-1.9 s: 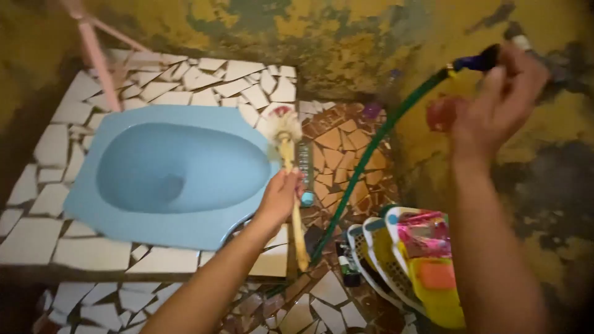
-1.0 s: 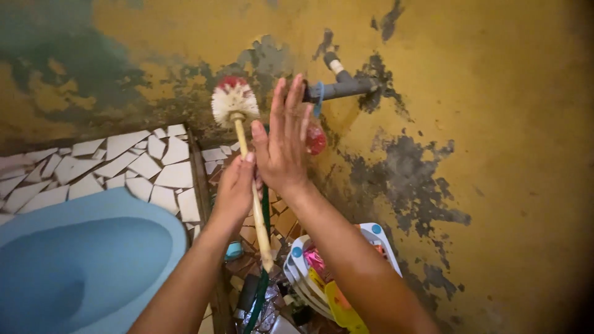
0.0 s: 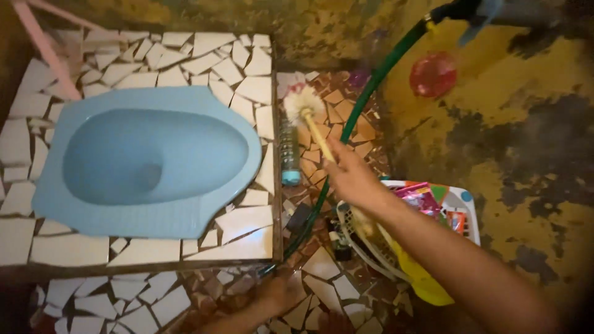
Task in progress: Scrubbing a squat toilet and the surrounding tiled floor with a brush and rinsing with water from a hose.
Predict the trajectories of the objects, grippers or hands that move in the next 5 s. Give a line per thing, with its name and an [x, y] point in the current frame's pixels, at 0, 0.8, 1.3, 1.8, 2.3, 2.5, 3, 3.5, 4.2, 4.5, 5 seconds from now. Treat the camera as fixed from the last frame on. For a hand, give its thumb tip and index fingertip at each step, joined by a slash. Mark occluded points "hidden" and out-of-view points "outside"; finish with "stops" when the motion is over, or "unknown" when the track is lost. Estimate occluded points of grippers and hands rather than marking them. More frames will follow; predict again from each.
toilet brush with cream handle: [323, 146] [234, 178] [98, 268] [131, 259] [158, 253] [243, 242] [261, 243] [223, 255] [114, 296] [145, 302] [149, 308]
green water hose: [347, 132] [313, 160] [263, 215] [253, 297] [319, 242] [319, 275] [333, 277] [314, 310] [259, 316] [239, 323] [244, 282]
left hand: [297, 284]/[291, 271] [256, 290]/[252, 287] [186, 280]/[190, 265] [183, 283]/[205, 277] [229, 271]/[253, 273] [237, 269]/[260, 273] [252, 273]/[273, 280] [241, 283]/[262, 286] [212, 287]/[233, 286] [195, 303]/[206, 289] [146, 318]/[182, 305]
right hand: [326, 162]/[329, 135] [239, 201]/[240, 178] [111, 270]/[120, 268] [169, 259]/[148, 248] [192, 255]/[177, 242] [275, 239]/[260, 230] [270, 235]/[318, 257] [252, 257]/[236, 243] [151, 295]/[136, 293] [168, 297]/[151, 296] [185, 309]/[193, 317]

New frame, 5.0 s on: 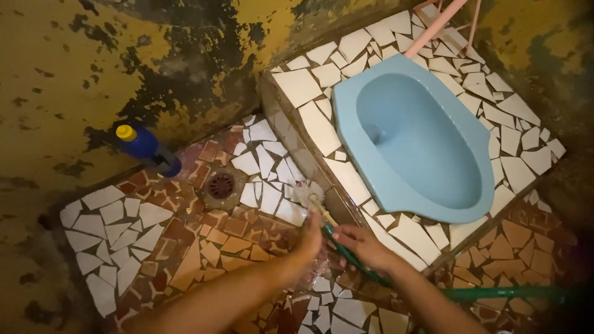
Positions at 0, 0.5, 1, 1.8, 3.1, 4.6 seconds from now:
toilet brush with cream handle: [318, 208] [267, 168] [226, 170] [234, 163] [256, 174] [281, 228]
green water hose: [455, 293] [465, 287] [441, 267] [452, 265] [460, 271] [473, 297]
left hand: [312, 210]/[330, 231] [277, 173]/[285, 176] [231, 175]/[230, 187] [233, 184]/[233, 184] [242, 200]/[237, 209] [275, 226]/[270, 228]
right hand: [336, 236]/[330, 245] [327, 230]/[327, 244] [309, 230]/[304, 241] [315, 217]/[316, 233] [325, 213]/[325, 227] [334, 237]/[345, 254]

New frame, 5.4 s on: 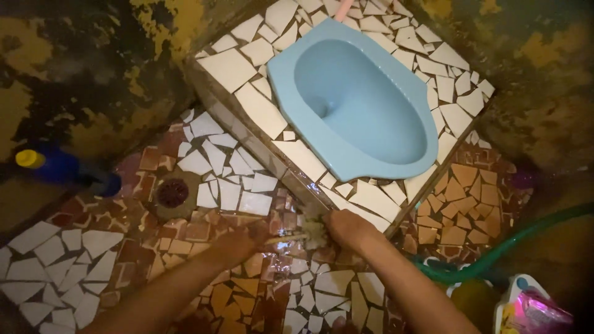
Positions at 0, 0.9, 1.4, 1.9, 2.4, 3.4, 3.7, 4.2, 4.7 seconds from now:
toilet brush with cream handle: [288, 238] [288, 233] [288, 229] [281, 227] [279, 223] [200, 251] [173, 300] [160, 243] [118, 243]
green water hose: [473, 270] [497, 248] [523, 236] [484, 265] [486, 269] [440, 250] [434, 242] [417, 229] [393, 221]
right hand: [330, 228]/[338, 237] [329, 234]/[336, 245] [338, 239]/[340, 239] [333, 251]/[341, 255] [346, 255]/[353, 258] [301, 264]/[320, 278] [291, 275]/[291, 280] [280, 244]/[276, 242] [268, 253]/[261, 256]

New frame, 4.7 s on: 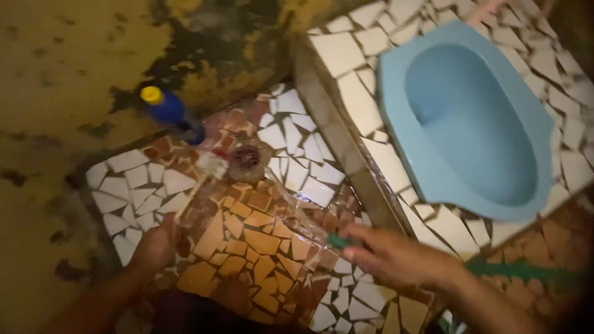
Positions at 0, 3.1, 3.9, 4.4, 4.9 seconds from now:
toilet brush with cream handle: [195, 190] [178, 209] [203, 161] [198, 160] [203, 156]
green water hose: [506, 271] [342, 248] [340, 240] [338, 240] [337, 243]
left hand: [176, 223]/[174, 222] [186, 254]/[180, 250] [194, 190]/[199, 180] [206, 175]/[210, 188] [197, 171]/[215, 184]
right hand: [347, 252]/[333, 252] [337, 248]/[330, 246] [334, 245]/[339, 257] [330, 245]/[333, 254] [329, 247]/[334, 243]

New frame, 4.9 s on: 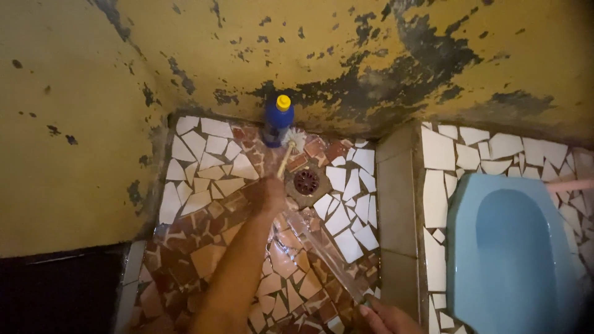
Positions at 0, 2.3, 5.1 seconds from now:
toilet brush with cream handle: [284, 162] [270, 164] [182, 253]
green water hose: [365, 303] [368, 295] outside
left hand: [272, 171]/[279, 189] [252, 193]/[251, 180] [164, 275]/[174, 286]
right hand: [360, 304]/[359, 301] [366, 296]/[363, 291] outside

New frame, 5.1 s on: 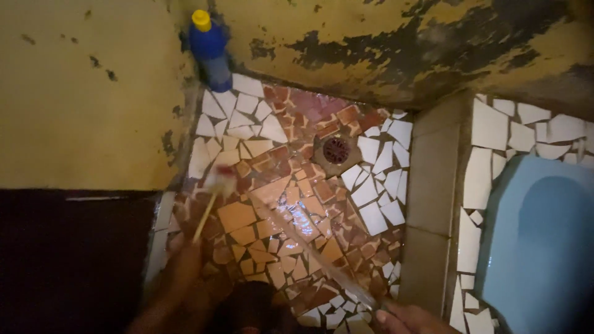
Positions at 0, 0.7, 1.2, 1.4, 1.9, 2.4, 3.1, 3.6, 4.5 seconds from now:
toilet brush with cream handle: [208, 212] [291, 156] [327, 146] [343, 150] [380, 181] [349, 148] [355, 160] [345, 143] [376, 146]
green water hose: [379, 314] [395, 284] [406, 264] [410, 256] [408, 283] hidden hidden hidden outside
left hand: [191, 230]/[199, 241] [287, 181]/[285, 185] [329, 167]/[329, 175] [342, 170]/[344, 179] [388, 207]/[388, 209] [352, 173]/[350, 181] [346, 188]/[346, 194] [321, 171]/[328, 143] [354, 146]/[341, 153]

